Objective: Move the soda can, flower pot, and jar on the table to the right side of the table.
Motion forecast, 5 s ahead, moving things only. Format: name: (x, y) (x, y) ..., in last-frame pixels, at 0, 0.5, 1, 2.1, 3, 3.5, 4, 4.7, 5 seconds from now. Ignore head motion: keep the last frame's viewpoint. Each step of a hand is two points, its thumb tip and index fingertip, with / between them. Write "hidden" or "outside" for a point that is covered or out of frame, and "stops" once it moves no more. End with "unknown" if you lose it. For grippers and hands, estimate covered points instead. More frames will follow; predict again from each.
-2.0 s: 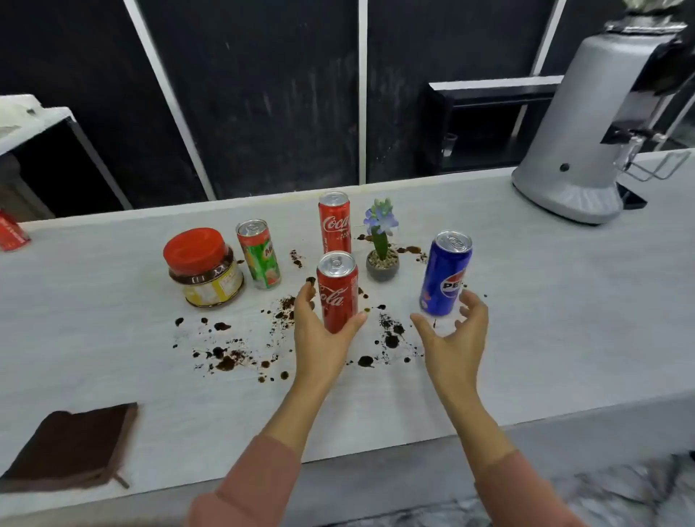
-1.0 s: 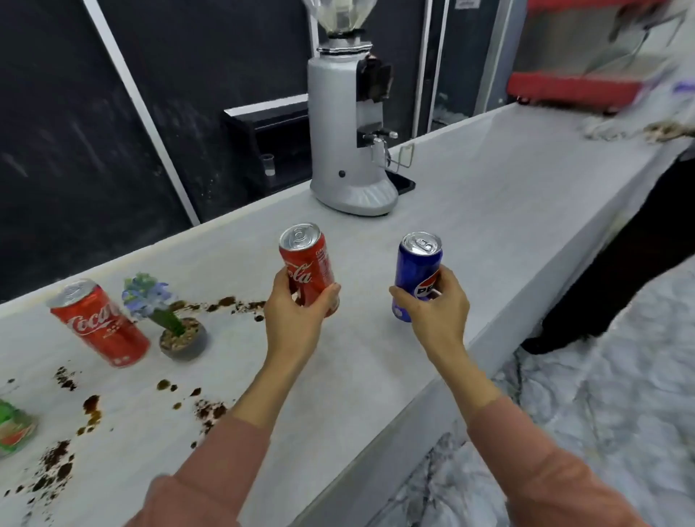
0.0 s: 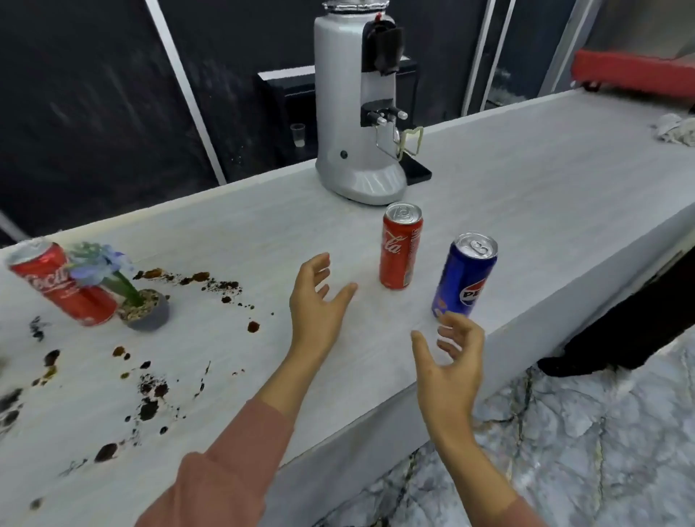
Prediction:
red Coca-Cola can: (63, 284) (63, 284) (70, 280) (317, 194) (335, 201) stops
small pot with blue flower: (132, 299) (132, 299) (139, 299) (353, 223) (358, 226) stops
jar with red lid: outside outside outside outside outside outside outside (90, 206) (208, 182)
green Milo can: outside outside outside outside outside outside outside (208, 181) (266, 168)
left hand: (355, 284)/(328, 254) (68, 355)/(31, 342) (84, 305)/(42, 285) (325, 205)/(303, 188) (117, 300)/(99, 287) outside outside (115, 213)/(51, 189) (227, 187)/(187, 166)
right hand: (418, 331)/(444, 314) (138, 346)/(155, 310) (98, 331)/(144, 291) (329, 235)/(363, 218) (158, 297)/(167, 273) outside outside (186, 196)/(208, 177) (251, 184)/(264, 168)

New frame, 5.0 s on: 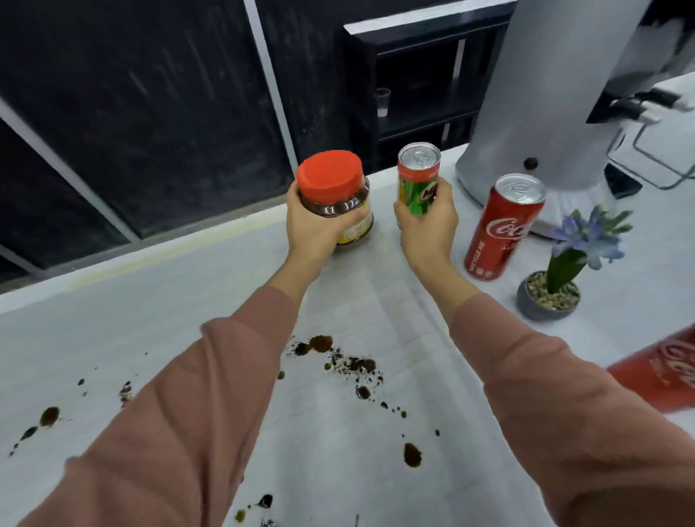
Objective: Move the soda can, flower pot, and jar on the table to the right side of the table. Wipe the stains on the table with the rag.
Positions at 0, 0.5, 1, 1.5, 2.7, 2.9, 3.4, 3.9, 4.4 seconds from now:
jar with red lid: (336, 198) (357, 197) stops
green Milo can: (418, 181) (422, 200) stops
left hand: (370, 213)/(310, 175) (375, 234)/(308, 191) (198, 435)/(191, 403) outside outside outside outside outside outside
right hand: (398, 205)/(419, 182) (413, 228)/(453, 204) (243, 510)/(243, 476) outside outside outside outside outside outside/(197, 526)

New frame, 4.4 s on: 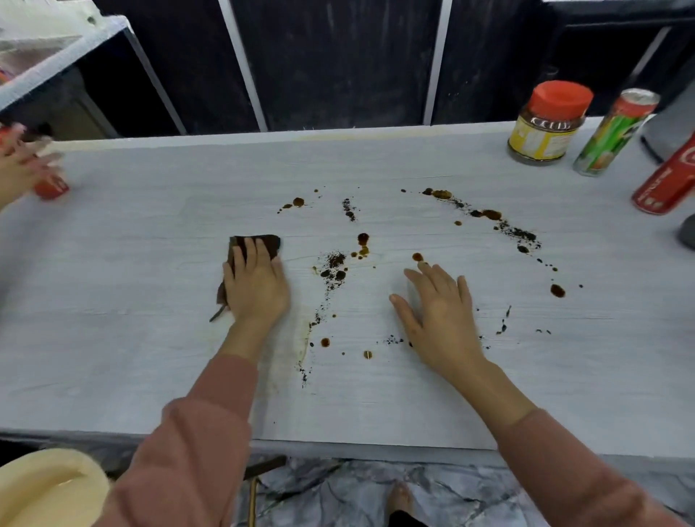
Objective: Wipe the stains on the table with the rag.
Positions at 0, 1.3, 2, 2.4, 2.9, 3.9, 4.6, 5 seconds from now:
dark brown rag: (250, 261) (361, 229) (253, 256) (272, 336) (316, 294) (380, 251) (437, 207) (526, 282)
left hand: (271, 257)/(252, 240) (369, 231)/(374, 208) (267, 260)/(260, 240) (314, 340)/(277, 325) (358, 304)/(334, 282) (406, 253)/(400, 230) (453, 205)/(455, 190) (544, 291)/(563, 268)
right hand: (394, 295)/(407, 271) (427, 241)/(421, 226) (424, 241)/(423, 222) (485, 263)/(486, 239) (568, 283)/(564, 258) (564, 239)/(561, 223) (568, 234)/(564, 221) (619, 272)/(615, 248)

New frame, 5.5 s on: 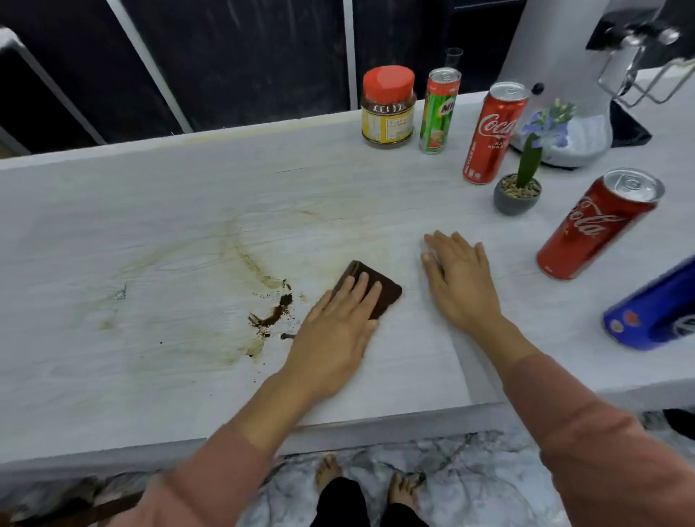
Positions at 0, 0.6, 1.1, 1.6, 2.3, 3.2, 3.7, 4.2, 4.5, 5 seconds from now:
dark brown rag: (364, 293) (288, 321) (256, 272) (259, 292) (142, 348) (170, 257) (187, 242) (241, 236) (344, 273) (379, 216)
left hand: (374, 315)/(375, 274) (253, 365)/(292, 318) (263, 277)/(257, 254) (269, 303)/(264, 272) (139, 371)/(155, 335) (178, 263)/(179, 239) (198, 247)/(194, 226) (247, 243)/(245, 223) (347, 288)/(357, 259) (383, 225)/(388, 202)
right hand: (429, 254)/(429, 233) (390, 273)/(399, 248) (316, 290)/(327, 262) (316, 295)/(325, 267) (261, 301)/(278, 274) (258, 301)/(275, 276) (347, 281)/(362, 255) (367, 276)/(379, 247) (433, 273)/(448, 243) (464, 252)/(460, 229)

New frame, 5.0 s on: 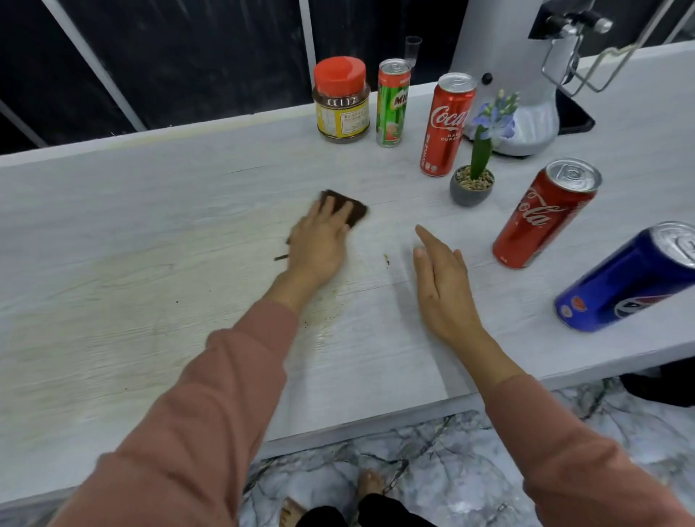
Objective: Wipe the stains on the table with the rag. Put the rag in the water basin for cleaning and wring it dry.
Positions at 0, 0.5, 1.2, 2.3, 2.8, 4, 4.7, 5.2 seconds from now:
dark brown rag: (338, 214) (288, 247) (258, 326) (137, 265) (75, 351) outside outside outside
left hand: (342, 223)/(346, 199) (299, 254)/(295, 230) (261, 343)/(263, 303) (139, 276)/(150, 249) (70, 371)/(73, 348) outside outside outside
right hand: (421, 249)/(417, 225) (422, 247)/(419, 228) (315, 291)/(319, 262) (193, 320)/(204, 296) (172, 326)/(181, 308) outside outside outside

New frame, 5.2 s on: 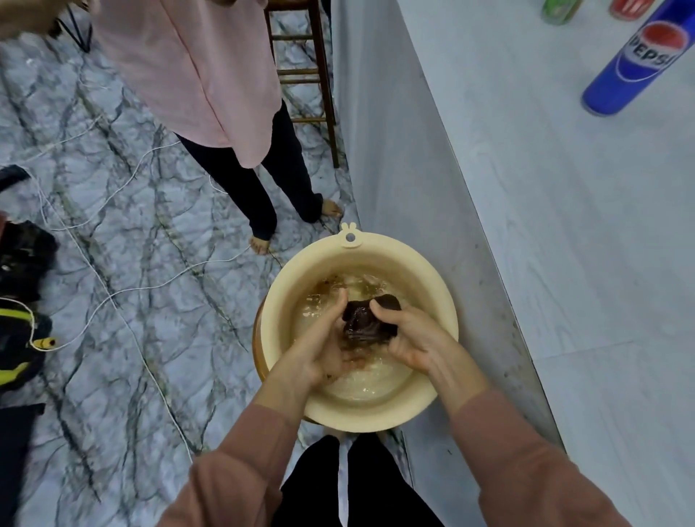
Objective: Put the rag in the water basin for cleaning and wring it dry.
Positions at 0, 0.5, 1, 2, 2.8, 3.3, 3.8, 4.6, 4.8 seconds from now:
dark brown rag: (369, 319) (376, 308) (383, 316) hidden (363, 307) (366, 311) (368, 315) (387, 284) (390, 295)
left hand: (353, 294)/(377, 323) (381, 287)/(384, 298) (391, 262)/(396, 280) (373, 277)/(373, 291) (379, 258)/(390, 270) (369, 279)/(370, 280) (380, 268)/(378, 283) (383, 276)/(378, 250) (376, 267)/(371, 254)
right hand: (364, 311)/(360, 309) (372, 335)/(366, 333) (361, 344)/(364, 336) (361, 336)/(362, 344) (345, 335)/(360, 337) (362, 335)/(365, 346) (362, 338)/(363, 338) (378, 297)/(383, 277) (388, 286)/(398, 289)

